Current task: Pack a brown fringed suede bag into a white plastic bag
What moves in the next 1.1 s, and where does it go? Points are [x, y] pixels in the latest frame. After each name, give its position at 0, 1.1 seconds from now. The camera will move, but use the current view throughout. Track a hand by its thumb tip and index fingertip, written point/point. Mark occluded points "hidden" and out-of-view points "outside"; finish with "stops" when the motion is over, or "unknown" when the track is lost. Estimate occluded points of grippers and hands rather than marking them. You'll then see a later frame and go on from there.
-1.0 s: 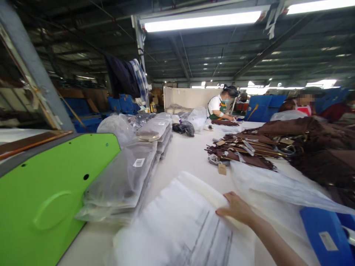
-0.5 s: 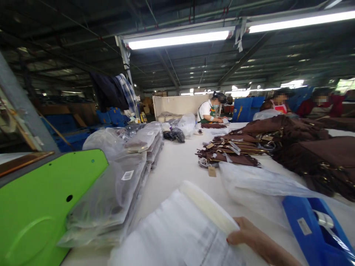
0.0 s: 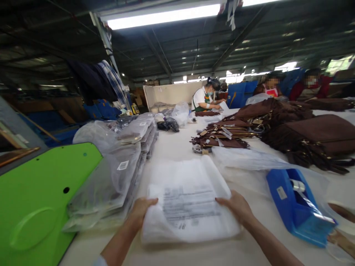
left hand: [158, 203]/[158, 205] [167, 212]/[160, 219]
right hand: [219, 201]/[222, 201] [211, 216]/[216, 224]

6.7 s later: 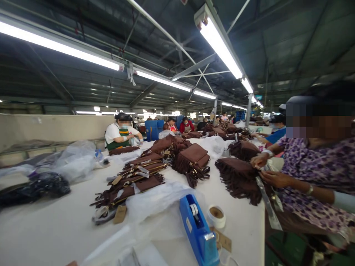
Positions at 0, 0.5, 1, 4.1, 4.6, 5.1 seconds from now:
brown fringed suede bag: [132, 190] [132, 190] [132, 190] [138, 186] [133, 176] [122, 227]

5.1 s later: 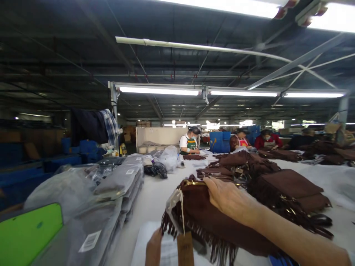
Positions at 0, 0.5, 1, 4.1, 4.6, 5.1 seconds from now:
brown fringed suede bag: [219, 220] outside outside outside outside outside
left hand: [159, 223]/[164, 225] outside outside outside outside outside
right hand: [213, 191]/[205, 186] outside outside unknown

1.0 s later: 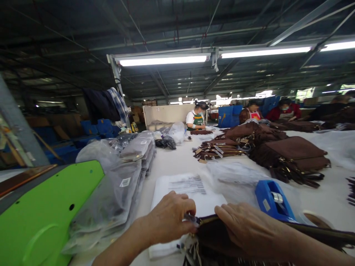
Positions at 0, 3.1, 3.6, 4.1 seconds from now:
brown fringed suede bag: [244, 242] [211, 233] [214, 239] [244, 241]
left hand: [193, 228]/[192, 219] [195, 228]/[194, 226] [199, 239]/[200, 233] [196, 222]/[195, 223]

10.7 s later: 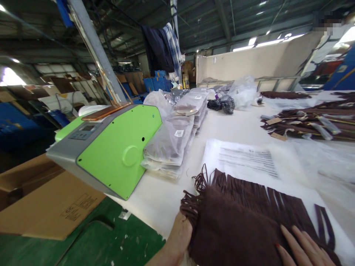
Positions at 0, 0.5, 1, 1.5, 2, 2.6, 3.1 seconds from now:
brown fringed suede bag: [247, 229] [248, 227] [254, 233] [261, 236] [259, 239] [267, 233] [267, 223]
left hand: [201, 206]/[207, 203] [197, 197]/[214, 206] [224, 226]/[221, 193] [268, 263]/[249, 215] [208, 192]/[205, 193] [225, 191]/[221, 196] [234, 179]/[234, 189]

